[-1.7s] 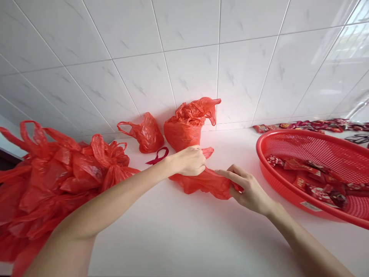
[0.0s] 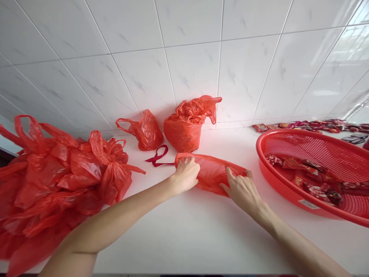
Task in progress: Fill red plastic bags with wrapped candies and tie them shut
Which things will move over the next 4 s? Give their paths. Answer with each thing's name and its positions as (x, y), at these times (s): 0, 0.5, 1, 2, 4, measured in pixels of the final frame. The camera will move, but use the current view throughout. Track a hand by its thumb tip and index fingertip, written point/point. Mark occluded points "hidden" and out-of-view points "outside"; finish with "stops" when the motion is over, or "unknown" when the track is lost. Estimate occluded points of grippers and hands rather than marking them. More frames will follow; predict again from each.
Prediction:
red plastic bag: (212, 174) (222, 172) (217, 177) (217, 175) (223, 177)
left hand: (194, 178)/(193, 175) (200, 178)/(205, 181) (191, 184)/(194, 181) (200, 182)/(206, 175) (203, 175)/(203, 173)
right hand: (225, 180)/(225, 174) (227, 179)/(219, 182) (223, 187)/(227, 177) (227, 181)/(223, 166) (301, 184)/(287, 170)

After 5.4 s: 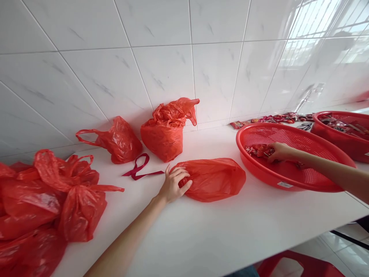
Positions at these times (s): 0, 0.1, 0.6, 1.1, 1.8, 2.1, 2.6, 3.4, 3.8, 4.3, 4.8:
red plastic bag: (210, 179) (211, 179) (210, 179) (209, 179) (209, 179) (209, 180) (213, 184) (211, 193) (209, 192) (210, 190) (211, 189)
handful of red wrapped candies: (271, 155) (272, 153) (289, 152) (287, 155) (285, 161) (279, 161) (266, 147) (210, 187) (208, 191) (202, 184) (205, 182)
left hand: (191, 181)/(190, 180) (190, 180)/(190, 180) (190, 179)/(190, 179) (190, 179)/(190, 179) (190, 179)/(190, 180) (189, 179)/(190, 180) (191, 181)/(190, 183) (188, 187)/(193, 176) (186, 190)/(192, 165) (188, 189)/(197, 174) (190, 189)/(197, 176)
right hand: (268, 157)/(264, 154) (270, 154)/(267, 156) (279, 152)/(280, 152) unknown

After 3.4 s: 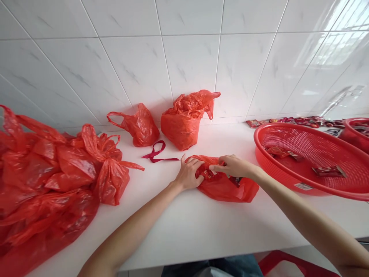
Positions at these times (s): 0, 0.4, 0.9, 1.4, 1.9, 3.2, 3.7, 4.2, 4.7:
red plastic bag: (225, 182) (223, 180) (224, 179) (225, 178) (225, 178) (223, 166) stops
handful of red wrapped candies: (226, 175) (226, 177) (216, 173) (220, 170) (219, 170) (225, 167) stops
red and white candy packet: hidden hidden hidden hidden hidden (218, 160) (215, 162) (218, 157) (220, 170)
left hand: (201, 175)/(206, 165) (198, 177)/(206, 155) (201, 177)/(210, 165) (202, 176)/(210, 166) (202, 176)/(209, 165) (216, 177)/(220, 174) (215, 162)/(213, 162) (212, 157)/(214, 159) (209, 174)/(210, 157)
right hand: (207, 168)/(223, 172) (207, 172)/(227, 177) (224, 167)/(220, 168) (228, 160)/(227, 161) (224, 163)/(227, 162) (219, 152)/(217, 154) (217, 169)/(213, 157) (224, 151)/(223, 153) (220, 161)/(217, 159)

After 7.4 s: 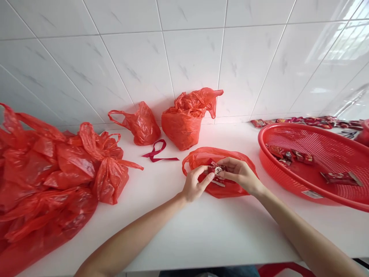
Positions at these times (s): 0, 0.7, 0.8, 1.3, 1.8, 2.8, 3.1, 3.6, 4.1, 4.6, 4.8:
red plastic bag: (220, 172) (220, 172) (220, 172) (220, 172) (220, 172) (214, 162) (211, 163) (212, 169) (208, 163) (208, 164) (208, 155)
dark red candy packet with round white label: (217, 171) (217, 168) (217, 167) (222, 169) (220, 165) (198, 169) (198, 169) hidden hidden hidden hidden
left hand: (213, 173)/(215, 169) (212, 171)/(210, 164) (213, 171)/(210, 163) (215, 168)/(214, 162) (209, 162)/(210, 157) (177, 152)/(193, 146) (180, 155)/(182, 147) (214, 144)/(214, 135) (203, 138)/(205, 124) (214, 136)/(209, 120) (201, 120)/(194, 105)
right hand: (219, 173)/(218, 166) (223, 166)/(222, 169) (224, 165)/(223, 168) (233, 165)/(234, 174) (229, 164)/(227, 168) (242, 159)/(240, 149) (248, 152)/(245, 150) (244, 142)/(239, 153) (231, 122)/(230, 134) (228, 122)/(230, 135) (230, 123)/(229, 128)

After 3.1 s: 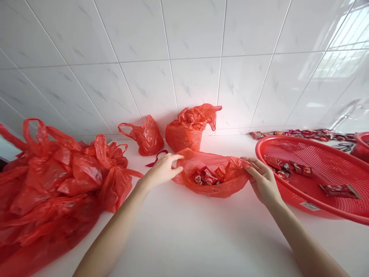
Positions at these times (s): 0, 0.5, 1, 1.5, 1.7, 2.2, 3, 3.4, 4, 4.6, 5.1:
red plastic bag: (211, 173) (211, 179) (209, 173) (209, 173) (208, 165) (198, 174) (216, 167) (214, 171) (216, 177) (217, 179) (220, 178)
left hand: (183, 165)/(184, 157) (213, 155)/(213, 147) (204, 150)/(206, 137) (213, 147)/(210, 133) (202, 134)/(196, 122) (192, 134)/(190, 122) (183, 160)/(188, 135) (189, 141)/(189, 134) (206, 138)/(205, 136) (217, 147)/(216, 139) (217, 155)/(219, 152)
right hand: (245, 163)/(243, 161) (241, 154)/(237, 164) (228, 135)/(228, 146) (225, 136)/(228, 147) (227, 137)/(227, 140) (202, 163)/(194, 162) (229, 135)/(230, 146) (225, 137)/(223, 144) (214, 156)/(209, 152) (213, 151)/(224, 165) (223, 139)/(215, 146)

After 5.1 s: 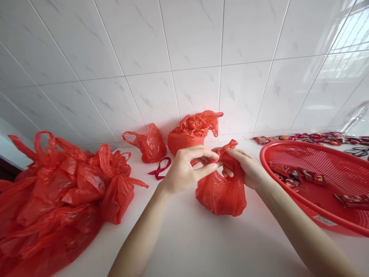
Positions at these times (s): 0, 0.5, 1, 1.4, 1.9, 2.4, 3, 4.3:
red plastic bag: (221, 189) (226, 189) (230, 188) (230, 188) (226, 185) (217, 180) (213, 178) (231, 194)
left hand: (217, 164)/(219, 161) (222, 167)/(226, 166) (223, 185)/(240, 179) (220, 181)/(232, 181) (217, 150)/(226, 153) (218, 149)/(221, 158) (201, 145)/(196, 149) (234, 170)/(227, 146)
right hand: (223, 147)/(216, 154) (226, 146)/(214, 148) (227, 146)/(219, 150) (227, 145)/(220, 150) (227, 146)/(220, 153) (227, 149)/(220, 153) (229, 173)/(229, 180) (227, 154)/(230, 158)

